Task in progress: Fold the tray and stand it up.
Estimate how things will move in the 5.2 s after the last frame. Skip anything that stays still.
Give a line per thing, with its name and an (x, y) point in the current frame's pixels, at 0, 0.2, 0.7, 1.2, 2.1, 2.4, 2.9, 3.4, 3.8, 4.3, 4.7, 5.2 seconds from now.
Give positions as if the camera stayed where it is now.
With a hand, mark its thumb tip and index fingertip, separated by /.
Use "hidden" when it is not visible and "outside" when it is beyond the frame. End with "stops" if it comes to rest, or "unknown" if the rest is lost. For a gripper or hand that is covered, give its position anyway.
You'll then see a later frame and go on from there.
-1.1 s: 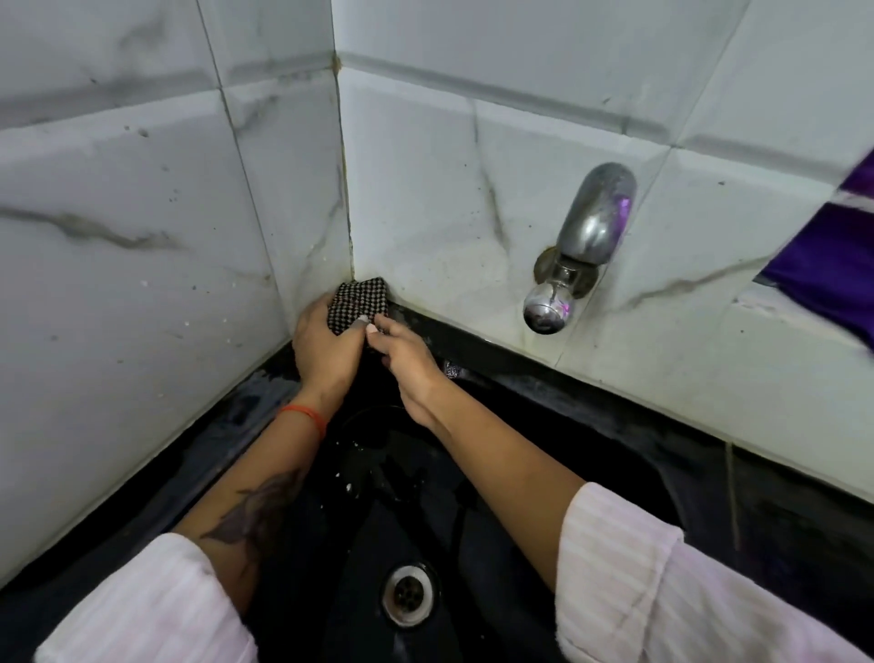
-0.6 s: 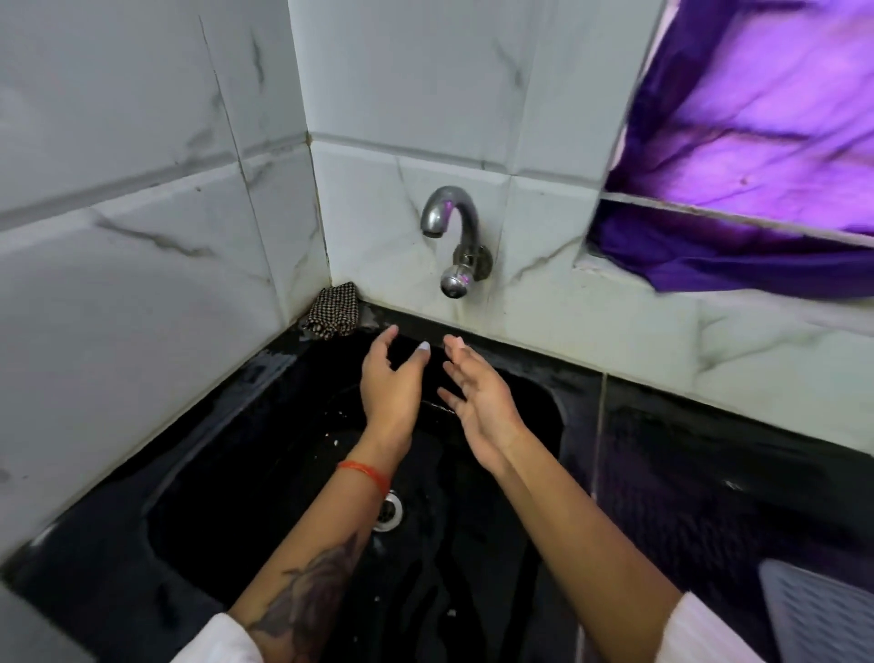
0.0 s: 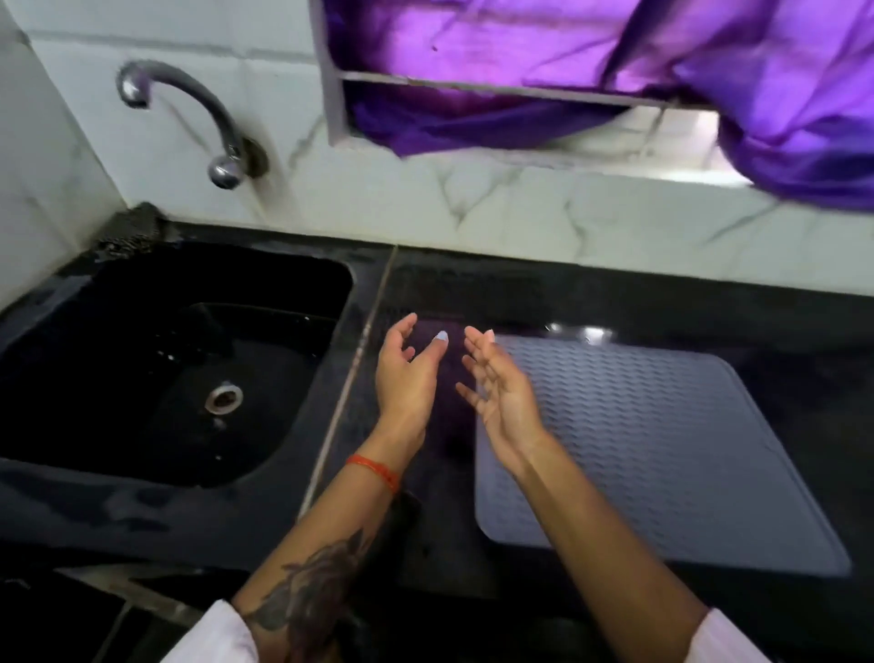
grey silicone drying tray: (642, 444) (642, 444) (642, 444) (642, 444) (642, 444) (570, 451) (526, 438) (524, 441) (530, 427) (451, 399) (437, 416) (452, 437)
left hand: (442, 336)/(417, 313) (527, 392)/(506, 364) (595, 418)/(575, 390) (588, 392)/(563, 369) (481, 415)/(458, 396) (480, 417)/(471, 408) (467, 413)/(478, 408) (491, 389)/(485, 398) (493, 391)/(495, 367) (448, 461)/(413, 447) (435, 477)/(409, 487) (345, 424)/(354, 350)
right hand: (481, 341)/(463, 327) (586, 392)/(556, 380) (742, 449)/(691, 431) (805, 413)/(780, 405) (733, 415)/(732, 395) (581, 389)/(579, 364) (477, 413)/(494, 384) (609, 431)/(616, 424) (630, 432)/(613, 396) (545, 368)/(505, 346) (518, 382)/(498, 354) (586, 432)/(574, 370)

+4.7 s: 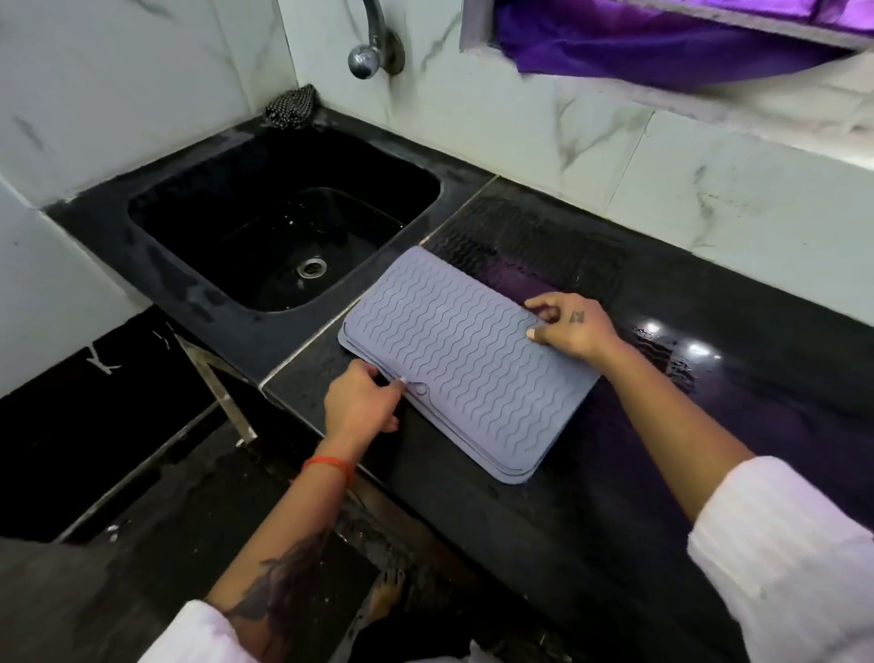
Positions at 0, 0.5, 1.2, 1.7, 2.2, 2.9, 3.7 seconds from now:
grey silicone drying tray: (471, 355) (464, 354) (482, 311) (511, 280) (504, 298) (499, 277) (491, 279)
left hand: (401, 375)/(379, 374) (359, 305)/(389, 245) (448, 195)/(459, 194) (472, 182)/(472, 188) (473, 208)/(460, 216) (414, 271)/(402, 269) (405, 277)/(389, 277)
right hand: (526, 334)/(523, 302) (574, 411)/(582, 340) (614, 266)/(613, 272) (620, 245)/(617, 259) (601, 269)/(608, 280) (555, 339)/(581, 332) (558, 359)/(573, 359)

